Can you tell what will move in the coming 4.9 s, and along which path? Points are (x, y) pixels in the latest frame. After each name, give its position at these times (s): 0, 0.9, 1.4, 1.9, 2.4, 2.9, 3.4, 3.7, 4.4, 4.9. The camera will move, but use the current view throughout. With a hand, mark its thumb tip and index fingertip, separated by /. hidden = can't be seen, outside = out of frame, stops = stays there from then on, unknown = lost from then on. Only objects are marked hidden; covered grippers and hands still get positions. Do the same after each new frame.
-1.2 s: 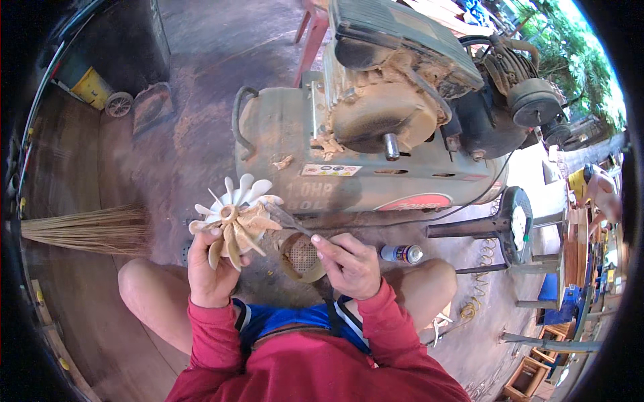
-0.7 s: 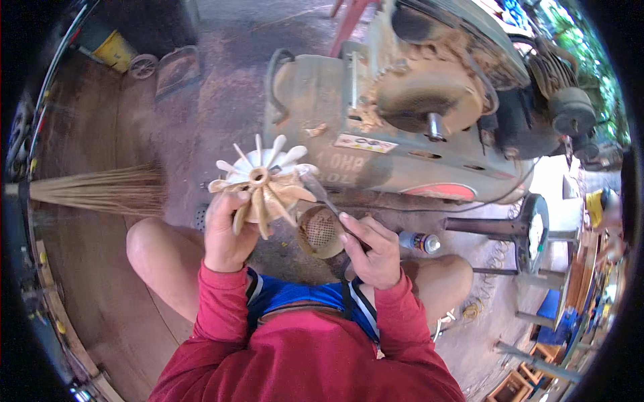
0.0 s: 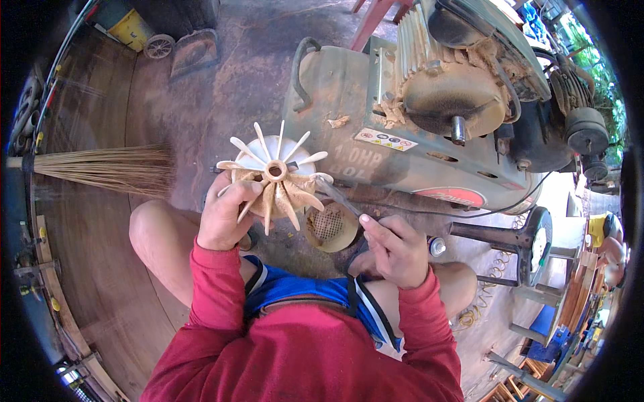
dusty white plastic fan impeller: (275, 175) (283, 175) (292, 178) (291, 165) (285, 160) (292, 167) (290, 166) (287, 168) (280, 160) (285, 159)
dark-handled small brush: (344, 202) (342, 205) (345, 208) (366, 204) (344, 212) (344, 206) (347, 217) (341, 226) (342, 230) (340, 225)
left hand: (254, 185)/(263, 167) (261, 181)/(271, 167) (273, 186)/(288, 175) (271, 179)/(290, 155) (264, 177)/(284, 147) (273, 184)/(285, 155) (265, 186)/(283, 151) (269, 181)/(283, 147) (248, 162)/(270, 143) (259, 160)/(273, 135)
right hand: (373, 238)/(363, 218) (372, 241)/(362, 222) (374, 243)/(364, 226) (377, 246)/(374, 222) (370, 246)/(363, 224) (371, 243)/(365, 220) (372, 250)/(367, 228) (373, 261)/(364, 240) (373, 264)/(365, 242) (372, 259)/(364, 236)

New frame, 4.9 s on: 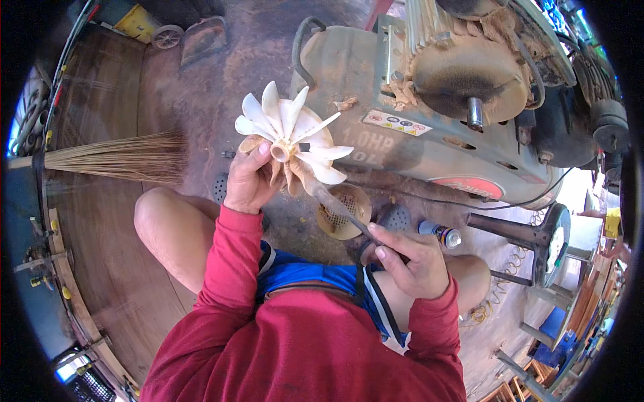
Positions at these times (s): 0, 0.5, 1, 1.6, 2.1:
dusty white plastic fan impeller: (290, 144) (302, 147) (313, 152) (314, 152) (305, 146)
left hand: (261, 145)/(278, 120) (272, 150)/(291, 129) (287, 156)/(300, 135) (282, 150)/(305, 134) (276, 144)/(297, 129)
right hand: (379, 250)/(371, 225) (374, 243)/(369, 216) (371, 242)/(366, 216) (363, 246)/(360, 220) (371, 245)/(365, 220)

